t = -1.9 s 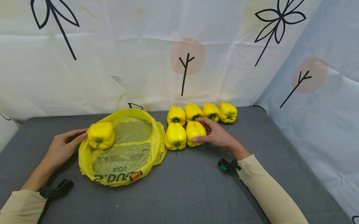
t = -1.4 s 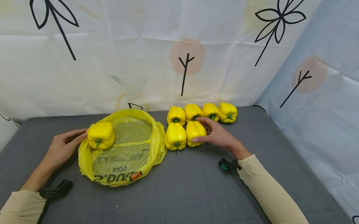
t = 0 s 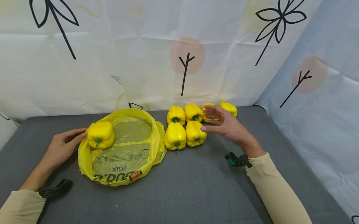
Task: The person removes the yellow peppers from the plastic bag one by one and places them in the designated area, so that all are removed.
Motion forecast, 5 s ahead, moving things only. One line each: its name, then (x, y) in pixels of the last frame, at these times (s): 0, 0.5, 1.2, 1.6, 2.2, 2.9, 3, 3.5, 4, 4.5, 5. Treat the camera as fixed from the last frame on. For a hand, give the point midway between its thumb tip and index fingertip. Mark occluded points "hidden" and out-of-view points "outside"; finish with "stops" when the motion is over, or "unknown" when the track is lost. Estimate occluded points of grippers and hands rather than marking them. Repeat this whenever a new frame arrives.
right hand: (202, 117) (195, 112) (175, 102) (161, 98) (140, 97) (120, 98) (118, 99) (112, 104) (107, 109) (103, 118) (105, 124)

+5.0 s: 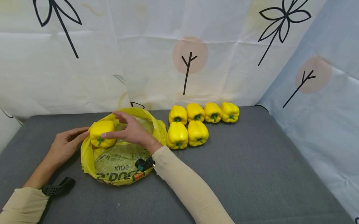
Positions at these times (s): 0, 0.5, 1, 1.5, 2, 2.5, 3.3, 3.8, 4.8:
right hand: (107, 123) (107, 127) (107, 128) (105, 130) (106, 131) (105, 131) (103, 129) (102, 134) (103, 134)

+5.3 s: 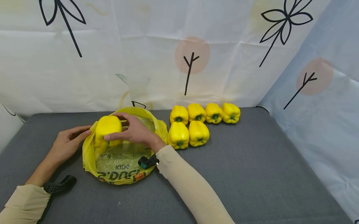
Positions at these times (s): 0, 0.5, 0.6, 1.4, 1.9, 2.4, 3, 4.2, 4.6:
yellow bell pepper: (109, 131) (111, 126) (111, 126) (112, 122) (124, 123) (142, 126) (166, 124) (208, 116) (218, 113)
right hand: (108, 126) (111, 121) (111, 120) (112, 117) (124, 118) (141, 122) (165, 120) (210, 113) (219, 109)

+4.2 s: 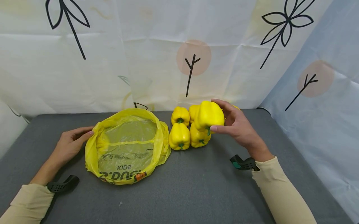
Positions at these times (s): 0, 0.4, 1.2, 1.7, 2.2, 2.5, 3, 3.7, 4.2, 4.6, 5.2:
yellow bell pepper: (209, 117) (219, 114) (227, 118) (230, 123) (226, 129) (223, 131) (221, 133) stops
right hand: (210, 114) (220, 110) (228, 114) (231, 119) (227, 125) (224, 127) (222, 129) stops

